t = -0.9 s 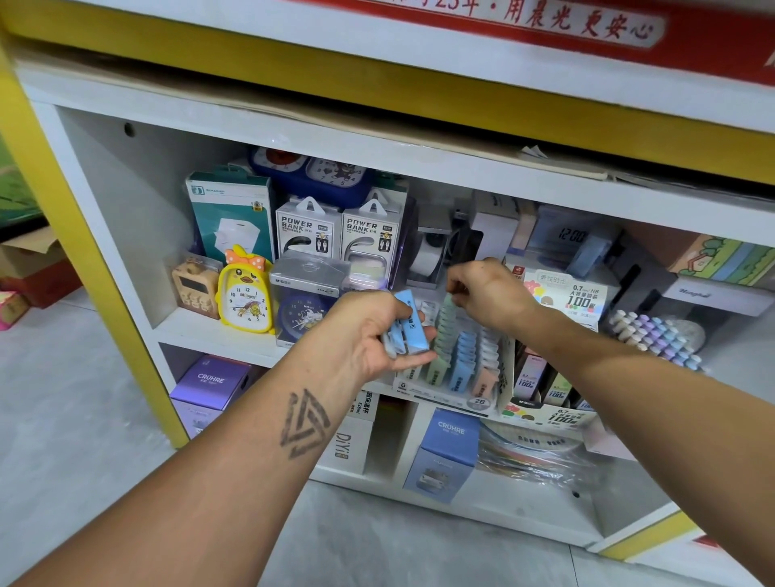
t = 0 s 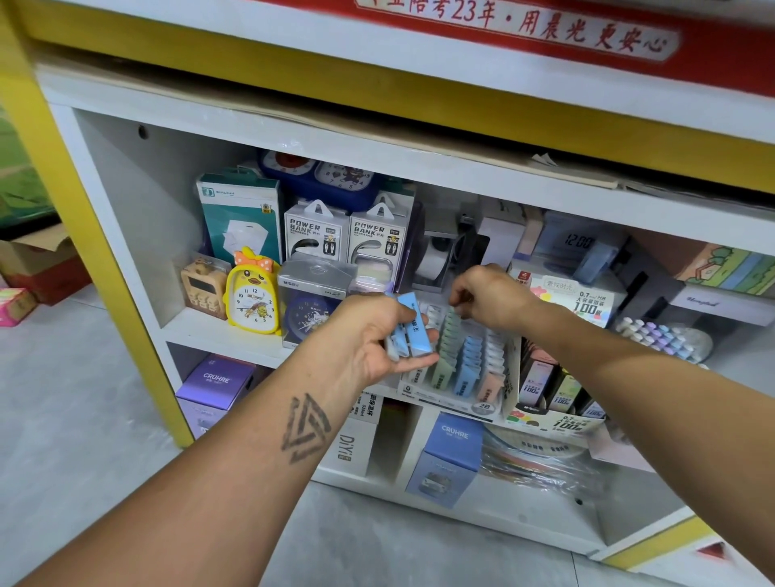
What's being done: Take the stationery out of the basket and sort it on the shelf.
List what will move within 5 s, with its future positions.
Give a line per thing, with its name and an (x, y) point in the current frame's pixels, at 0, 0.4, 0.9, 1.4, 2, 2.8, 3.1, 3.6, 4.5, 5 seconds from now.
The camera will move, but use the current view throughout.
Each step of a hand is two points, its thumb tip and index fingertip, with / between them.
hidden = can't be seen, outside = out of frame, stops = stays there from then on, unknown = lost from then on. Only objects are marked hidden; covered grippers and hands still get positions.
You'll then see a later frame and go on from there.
small blue lead refill case: (401, 338) (423, 307) (476, 288) (477, 323) (473, 330) hidden hidden hidden hidden hidden
small blue lead refill case: (414, 324) (413, 333) (415, 332) (419, 331) (423, 319) (476, 296) (487, 305) (473, 326) hidden hidden
small white lead refill case: (391, 347) (401, 350) (407, 345) (408, 336) (407, 343) (414, 338) (416, 330) (420, 316) (446, 310) (455, 308)
left hand: (412, 319)/(419, 312) (432, 323)/(436, 311) (435, 314)/(439, 311) (410, 319)/(421, 308) (420, 319)/(426, 309) (431, 307)/(437, 299) (410, 313)/(421, 303) (420, 313)/(424, 302) (434, 324)/(438, 297) (444, 337)/(438, 312)
right hand: (460, 307)/(451, 305) (426, 300)/(429, 306) (492, 294)/(480, 287) (501, 317)/(484, 315) (481, 321)/(474, 315) (488, 303)/(474, 288) (514, 296)/(502, 291) (477, 323)/(473, 315) (462, 287)/(455, 276) (483, 321)/(472, 298)

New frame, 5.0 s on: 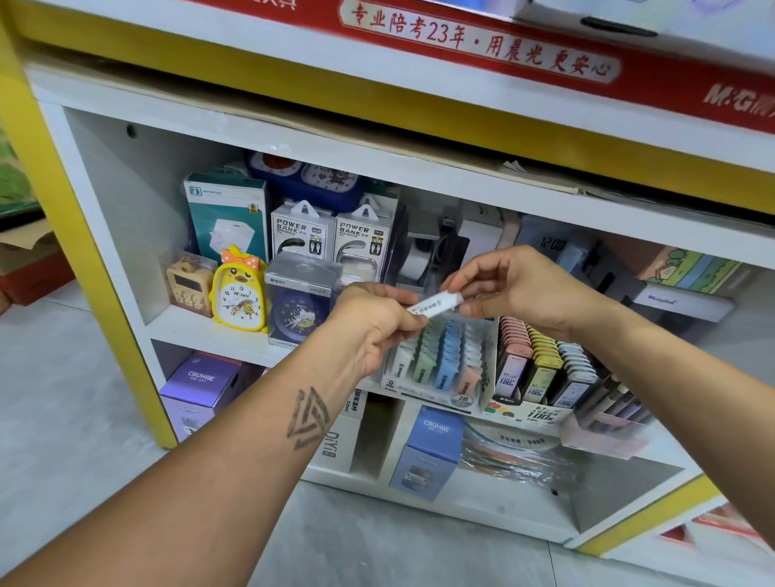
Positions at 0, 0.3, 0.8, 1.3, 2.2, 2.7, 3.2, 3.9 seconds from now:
small white lead refill case: (435, 304) (448, 293) (472, 314) hidden hidden hidden hidden hidden
left hand: (425, 331)/(419, 307) (433, 319)/(424, 297) (427, 382)/(438, 361) (423, 382)/(439, 359) (422, 384)/(439, 357) (472, 365)/(469, 323) (494, 357)/(483, 317) (588, 373)/(573, 327)
right hand: (461, 316)/(451, 294) (471, 282)/(469, 274) (493, 298)/(477, 297) (476, 308)/(464, 305) (483, 310)/(469, 313) (543, 331)/(540, 300) (524, 366)/(534, 322) (604, 359)/(606, 320)

